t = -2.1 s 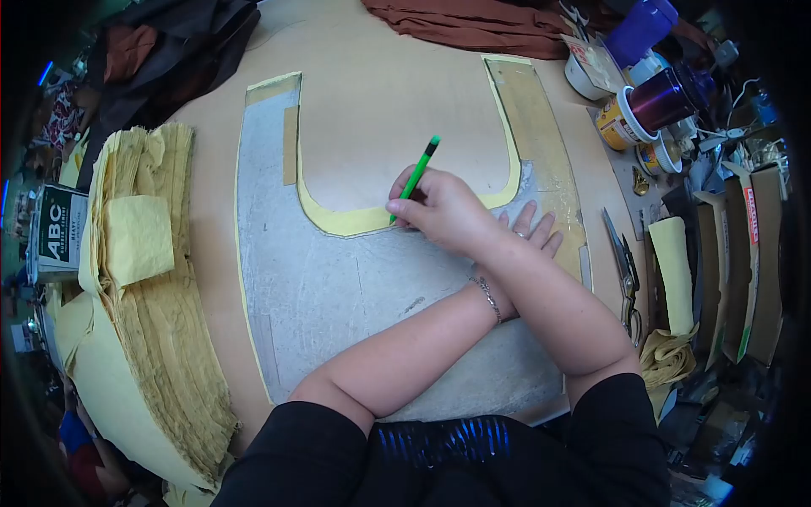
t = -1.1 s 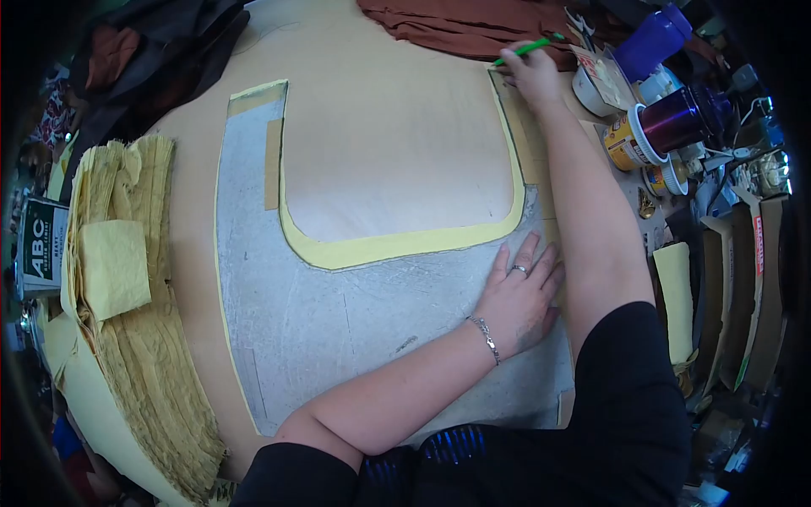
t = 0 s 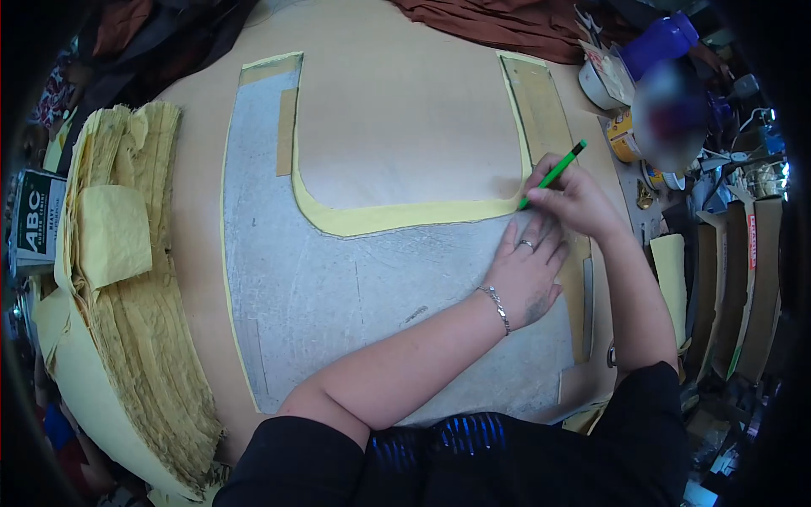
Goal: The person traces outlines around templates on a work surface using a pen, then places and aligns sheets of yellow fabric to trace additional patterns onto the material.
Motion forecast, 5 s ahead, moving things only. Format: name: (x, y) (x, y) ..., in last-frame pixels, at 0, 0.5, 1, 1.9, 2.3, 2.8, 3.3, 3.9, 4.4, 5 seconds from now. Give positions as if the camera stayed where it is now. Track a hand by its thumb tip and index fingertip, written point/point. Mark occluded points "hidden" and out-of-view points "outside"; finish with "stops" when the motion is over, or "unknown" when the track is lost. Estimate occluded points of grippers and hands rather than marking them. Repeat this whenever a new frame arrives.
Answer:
green pen: (554, 174) (533, 46) (540, 42) (578, 63) (586, 83) (617, 183) (592, 96) (625, 267) (617, 258) (619, 293)
left hand: (556, 287)/(564, 242) (558, 286)/(566, 244) (540, 148)/(539, 137) (548, 131)/(529, 83) (551, 139)/(536, 88) (554, 143)/(555, 95) (572, 206)/(561, 152) (568, 256)/(574, 214) (565, 322)/(581, 256) (571, 327)/(583, 258)
right hand: (529, 198)/(534, 191) (514, 58)/(521, 55) (519, 39)/(526, 43) (560, 58)/(568, 62) (568, 76)/(573, 81) (600, 176)/(603, 178) (578, 97)/(583, 99) (611, 266)/(614, 265) (606, 259)/(610, 258) (606, 297)/(608, 294)

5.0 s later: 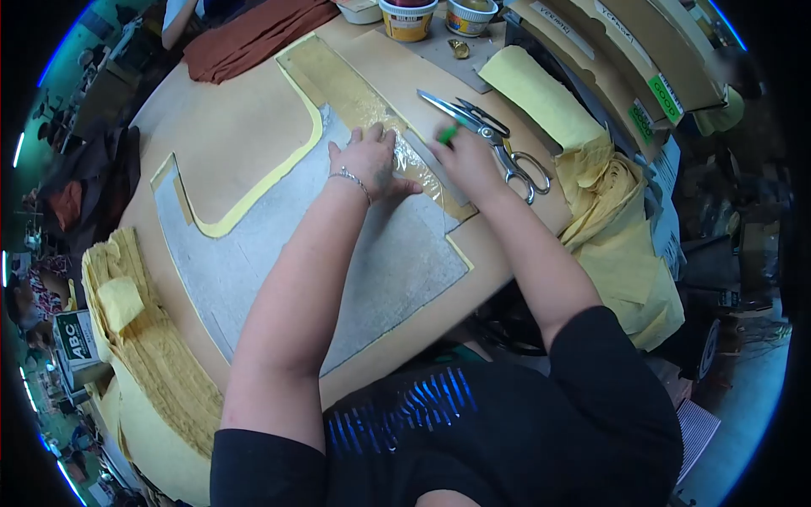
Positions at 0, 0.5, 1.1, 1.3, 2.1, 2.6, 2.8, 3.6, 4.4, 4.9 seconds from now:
green pen: (447, 134) (478, 179) (448, 212) (436, 220) (483, 189) (459, 186) (462, 184) (472, 162) (464, 182) (465, 183)
gray U-shaped template: (317, 241) (317, 241) (295, 264) (303, 271) (353, 255) (360, 245) (363, 241) (348, 214) (361, 252) (350, 262)
yellow fabric sheet: (269, 183) (269, 183) (269, 183) (269, 183) (292, 182) (203, 305) (162, 382) outside hidden hidden
left hand: (417, 192)/(390, 134) (303, 241)/(278, 226) (204, 372)/(205, 364) (216, 375)/(213, 365) (240, 352)/(221, 354) (144, 395)/(139, 369) unknown
right hand: (431, 146)/(440, 142) (487, 198)/(482, 189) (438, 236)/(453, 214) (429, 249)/(449, 223) (477, 210)/(500, 192) (452, 203)/(474, 187) (451, 201)/(474, 181) (459, 178)/(486, 153) (456, 197)/(474, 186) (456, 198)/(475, 187)

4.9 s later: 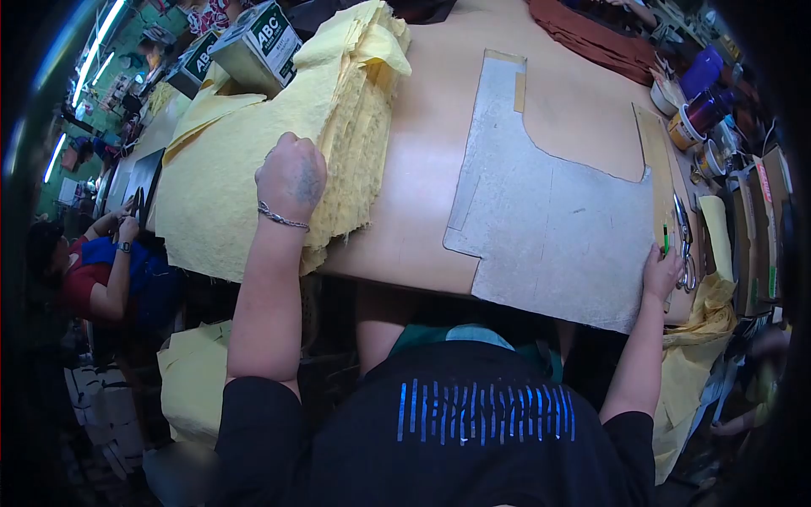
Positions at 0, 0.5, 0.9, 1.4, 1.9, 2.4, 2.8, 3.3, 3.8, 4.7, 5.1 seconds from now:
green pen: (665, 242) (665, 242) (665, 241) (665, 241) (664, 241) (683, 273) (648, 236) stops
gray U-shaped template: (564, 222) (657, 194) stops
yellow fabric sheet: (241, 177) (239, 171) (254, 157) (136, 229) (85, 183) (562, 235) (544, 231) (545, 227) (551, 231) (555, 222) (557, 218)
left hand: (315, 149)/(306, 160) (314, 146)/(293, 163) (253, 130)/(266, 135) (78, 248)/(89, 236) (31, 183)/(45, 164) (663, 195)/(649, 191) (482, 170)/(470, 128) (455, 65)/(449, 69) (516, 132)/(503, 105) (608, 64)/(592, 59) (513, 135)/(489, 110)
right hand: (656, 245)/(666, 250) (656, 246)/(667, 250) (656, 246)/(666, 250) (657, 246)/(667, 249) (656, 246)/(665, 250) (671, 268)/(668, 273) (639, 241)/(655, 240) (637, 242)/(648, 247) (637, 241)/(648, 246) unknown

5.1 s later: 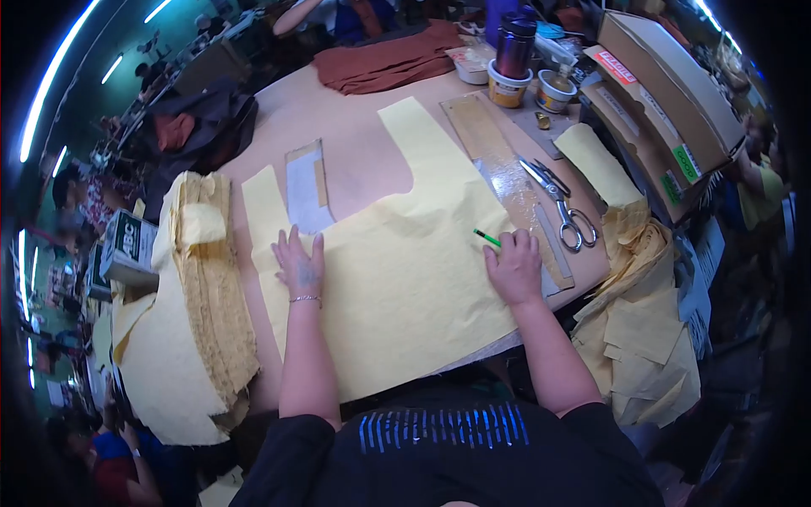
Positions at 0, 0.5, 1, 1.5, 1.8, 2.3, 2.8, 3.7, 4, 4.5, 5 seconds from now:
green pen: (489, 238) (498, 262) (543, 235) (529, 219) (536, 211) (616, 188) (691, 221) (743, 284) (606, 245) (496, 230) (502, 209)
gray U-shaped template: (504, 177) (504, 177) (509, 189) (505, 182) (509, 180) (540, 198) (576, 123) (524, 147) (403, 262) (383, 276) (383, 270)
yellow fabric sheet: (393, 285) (387, 289) (371, 287) (366, 289) (366, 289) (372, 279) (357, 209) stops
left hand: (319, 237)/(293, 227) (286, 265)/(262, 260) (263, 269)/(245, 255) (298, 292)/(279, 276) (299, 291)/(279, 276) (303, 293)/(278, 275) (306, 290)/(277, 270) (358, 265)/(360, 238) (257, 275)/(265, 262) (271, 291)/(249, 288) (284, 290)/(258, 280)
right hand: (490, 251)/(504, 245) (496, 275)/(510, 264) (536, 247)/(556, 238) (517, 231)/(546, 220) (521, 223)/(550, 214) (589, 194)/(593, 178) (666, 190)/(672, 187) (715, 251)/(721, 225) (573, 241)/(584, 222) (486, 246)/(506, 234) (490, 226)/(511, 218)

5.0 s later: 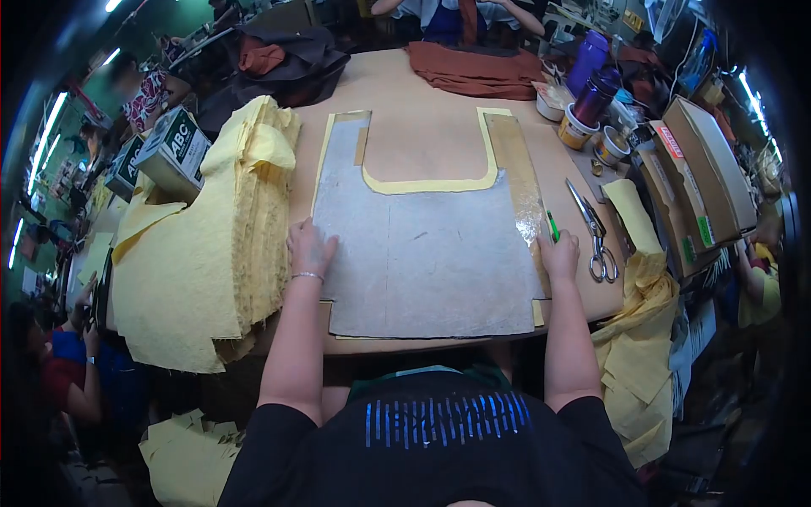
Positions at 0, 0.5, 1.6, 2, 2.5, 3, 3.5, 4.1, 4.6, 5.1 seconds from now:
left hand: (336, 237)/(312, 220) (335, 252)/(305, 236) (326, 249)/(311, 237) (329, 251)/(309, 237) (330, 251)/(308, 239) (332, 258)/(311, 244) (356, 378)/(365, 351) (241, 466)/(244, 465) (231, 437)/(230, 437) (260, 478)/(262, 478)

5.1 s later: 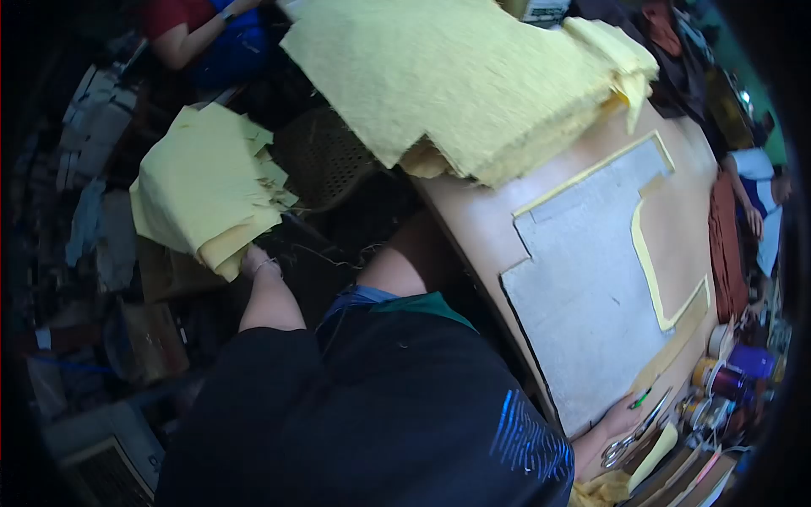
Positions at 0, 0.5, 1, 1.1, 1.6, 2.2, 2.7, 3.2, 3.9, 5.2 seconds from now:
bundle of yellow fabric pieces: (207, 184) (180, 200) (193, 188) (194, 187) (214, 173) (212, 174) (170, 171) (143, 144) outside outside
left hand: (250, 243)/(250, 245) (201, 231)/(219, 231) (172, 212)/(192, 237) (172, 205)/(188, 228) (160, 203)/(170, 200) (165, 198)/(172, 197) (78, 164)/(86, 157) (36, 160)/(51, 134) unknown

